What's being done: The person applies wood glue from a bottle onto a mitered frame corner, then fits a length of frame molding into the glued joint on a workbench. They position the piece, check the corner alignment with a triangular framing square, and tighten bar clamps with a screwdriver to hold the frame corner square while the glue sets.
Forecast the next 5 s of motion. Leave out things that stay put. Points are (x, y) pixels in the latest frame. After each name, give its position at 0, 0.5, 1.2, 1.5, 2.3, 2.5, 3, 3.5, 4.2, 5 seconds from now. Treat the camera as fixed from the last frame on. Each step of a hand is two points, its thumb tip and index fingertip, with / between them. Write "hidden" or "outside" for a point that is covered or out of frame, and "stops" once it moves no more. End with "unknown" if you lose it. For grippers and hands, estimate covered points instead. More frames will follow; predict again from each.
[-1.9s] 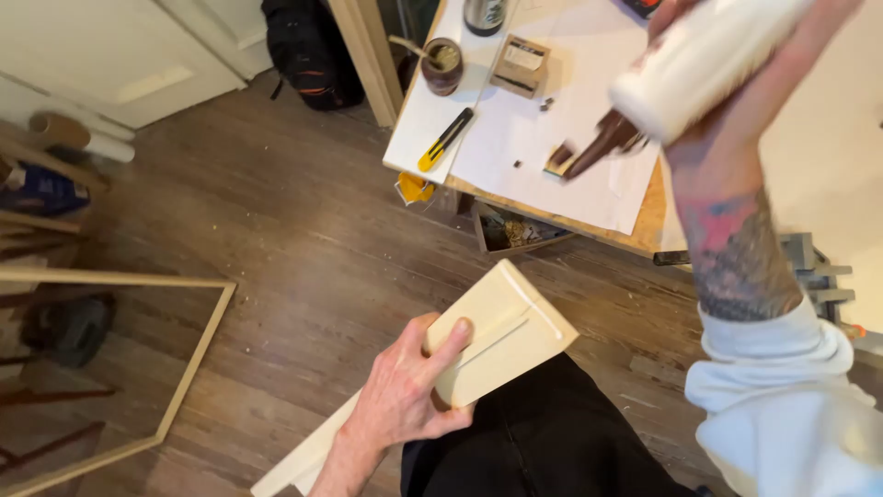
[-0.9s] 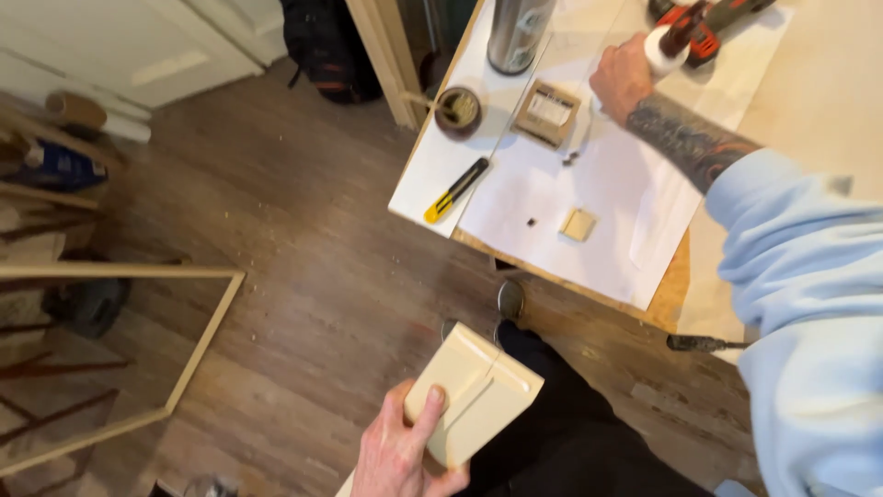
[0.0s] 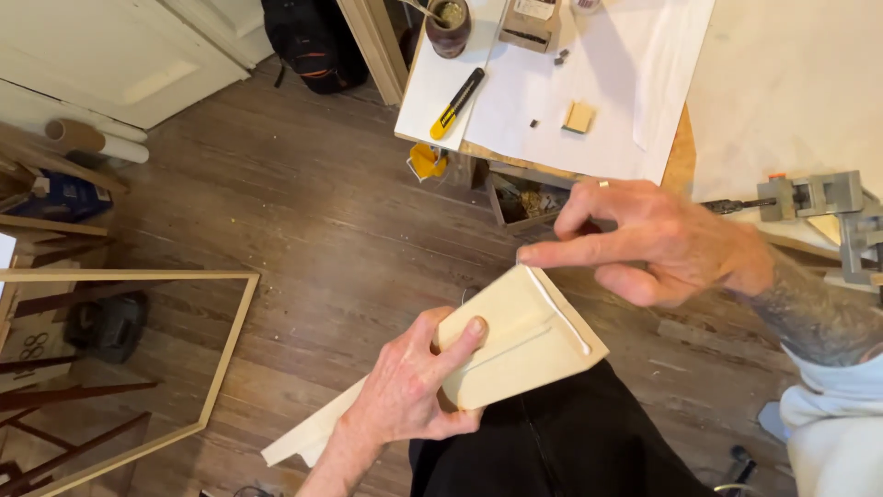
long mitered wooden frame molding: (448, 331) (447, 362) (451, 356) (454, 352) (452, 341) (452, 340) (441, 327) (441, 316) (444, 313) (442, 306)
long mitered wooden frame molding: (490, 380) (487, 415) (487, 414) (491, 414) (482, 403) (482, 401) (477, 378) (477, 364) (480, 370) (477, 360)
left hand: (471, 403)/(480, 318) (466, 433)/(480, 353) (465, 437)/(480, 354) (471, 437)/(485, 350) (465, 429)/(478, 344) (465, 425)/(477, 342) (467, 405)/(472, 319) (471, 387)/(469, 309) (478, 394)/(470, 308) (477, 384)/(468, 297)
right hand: (607, 263)/(535, 257) (662, 388)/(583, 402) (629, 340)/(553, 349) (614, 321)/(540, 328) (696, 370)/(546, 316) (684, 340)/(560, 298) (697, 390)/(553, 332) (597, 343)/(504, 277) (712, 354)/(554, 272) (607, 389)/(520, 305)

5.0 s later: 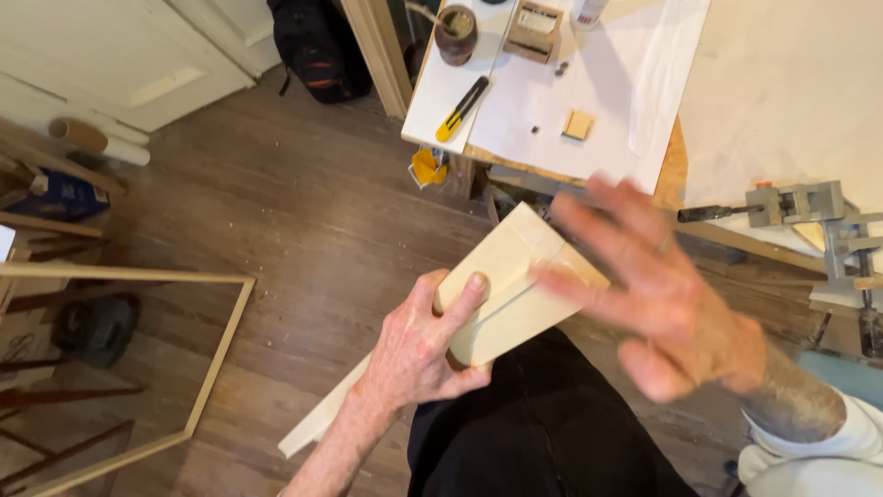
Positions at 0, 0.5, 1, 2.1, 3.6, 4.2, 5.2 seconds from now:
right hand: (620, 343)/(535, 272) (674, 296)/(575, 250) (617, 310)/(545, 254) (749, 339)/(638, 217) (762, 330)/(583, 265) (698, 274)/(561, 217) (749, 401)/(577, 305)

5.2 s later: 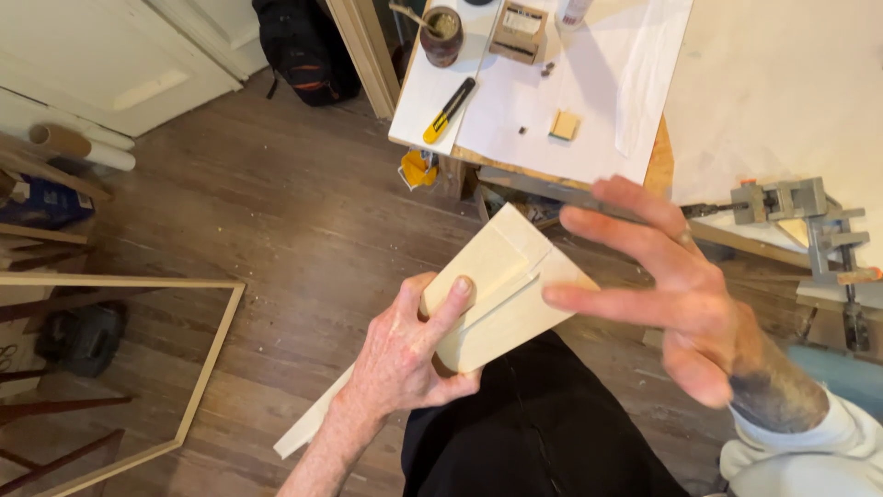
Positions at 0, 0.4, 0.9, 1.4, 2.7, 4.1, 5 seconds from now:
long mitered wooden frame molding: (439, 287) (436, 284) (437, 283) (432, 280) (423, 274) (446, 247) (371, 236)
long mitered wooden frame molding: (472, 345) (467, 345) (470, 341) (464, 338) (456, 334) (469, 314) (405, 283)
left hand: (473, 367)/(468, 280) (468, 365)/(463, 279) (472, 366)/(461, 274) (467, 361)/(456, 275) (456, 358)/(438, 269) (467, 344)/(446, 256) (419, 318)/(384, 253)
right hand: (732, 396)/(564, 303) (773, 393)/(587, 314) (771, 349)/(602, 290) (748, 321)/(598, 269) (599, 372)/(548, 282) (634, 305)/(566, 254) (585, 208)/(588, 206)

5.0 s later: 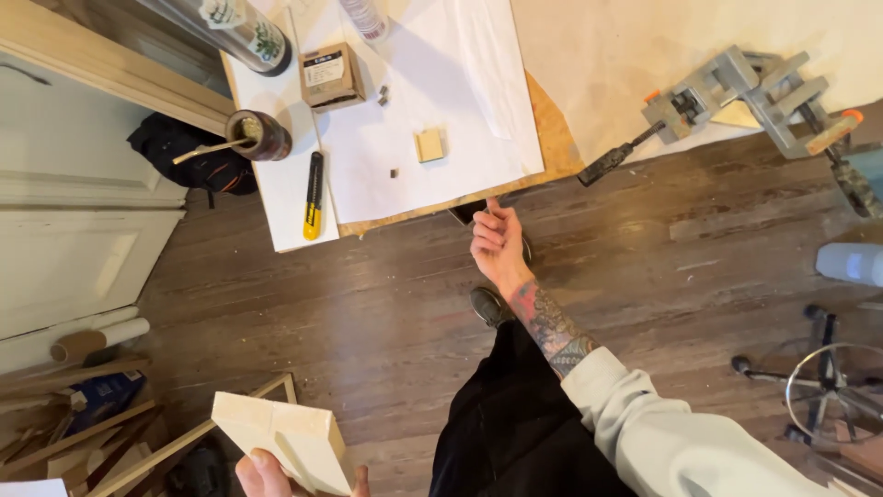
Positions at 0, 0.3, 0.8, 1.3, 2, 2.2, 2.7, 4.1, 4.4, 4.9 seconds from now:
long mitered wooden frame molding: (252, 431) (235, 433) (221, 449) (246, 452) outside (272, 496) (369, 427) (586, 429) (646, 386) (613, 418)
long mitered wooden frame molding: (313, 449) (301, 451) (286, 466) (309, 468) outside outside (419, 454) (635, 439) (690, 416) (640, 413)
left hand: (354, 461)/(265, 452) (264, 454)/(266, 432) (347, 467)/(256, 466) (348, 478)/(249, 475) outside outside (441, 480)/(369, 434) (629, 433)/(596, 426) (664, 421)/(679, 399) (794, 419)/(805, 398)
right hand: (497, 205)/(497, 204) (509, 231)/(480, 222) (486, 214)/(480, 205) (468, 240)/(440, 240) (485, 358)/(490, 362) (506, 355)/(515, 366) (665, 369)/(651, 382) (826, 392)/(819, 400) outside (635, 471)/(572, 380)

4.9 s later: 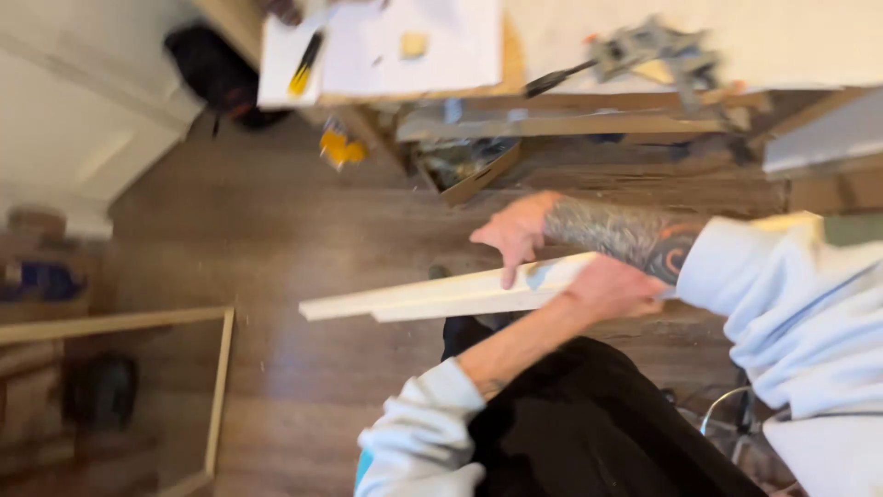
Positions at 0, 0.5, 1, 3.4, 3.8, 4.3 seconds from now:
long mitered wooden frame molding: (504, 275) (494, 320) (449, 281) hidden (849, 214) (867, 68)
long mitered wooden frame molding: (531, 295) (560, 331) (521, 303) outside outside outside
left hand: (653, 302)/(664, 284) (645, 264)/(665, 258) (636, 308)/(671, 283) outside outside outside
right hand: (505, 292)/(476, 236) (516, 338)/(478, 313) (480, 300)/(439, 272) unknown

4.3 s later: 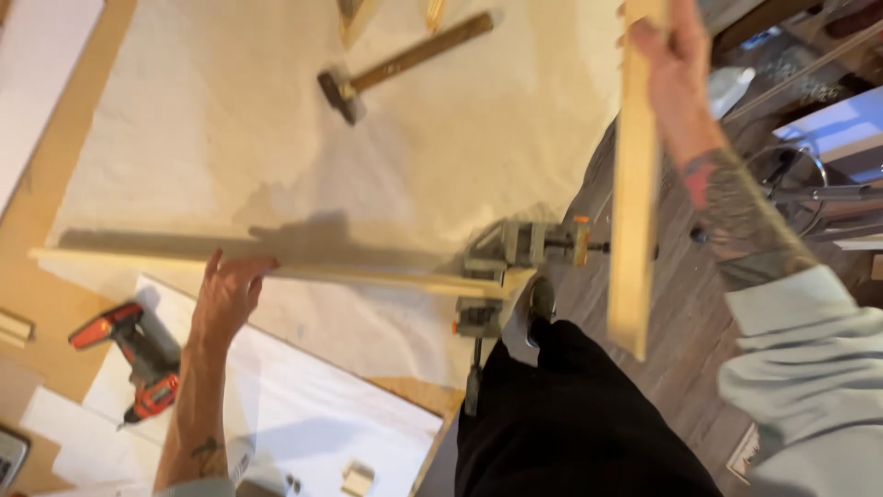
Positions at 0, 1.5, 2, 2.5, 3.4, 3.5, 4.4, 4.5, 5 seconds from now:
long mitered wooden frame molding: (637, 138) hidden (528, 135) (528, 127) (532, 64) (534, 60) (530, 87) (533, 88) (531, 106)
long mitered wooden frame molding: (276, 271) (286, 265) (293, 281) (280, 274) stops
left hand: (259, 278)/(270, 266) (413, 302)/(422, 267) (409, 317)/(419, 281) (481, 227)/(464, 192) (537, 125)/(523, 65) (537, 124)/(524, 64) (535, 152)/(518, 118) (536, 153)/(522, 124) (533, 158)/(519, 133)

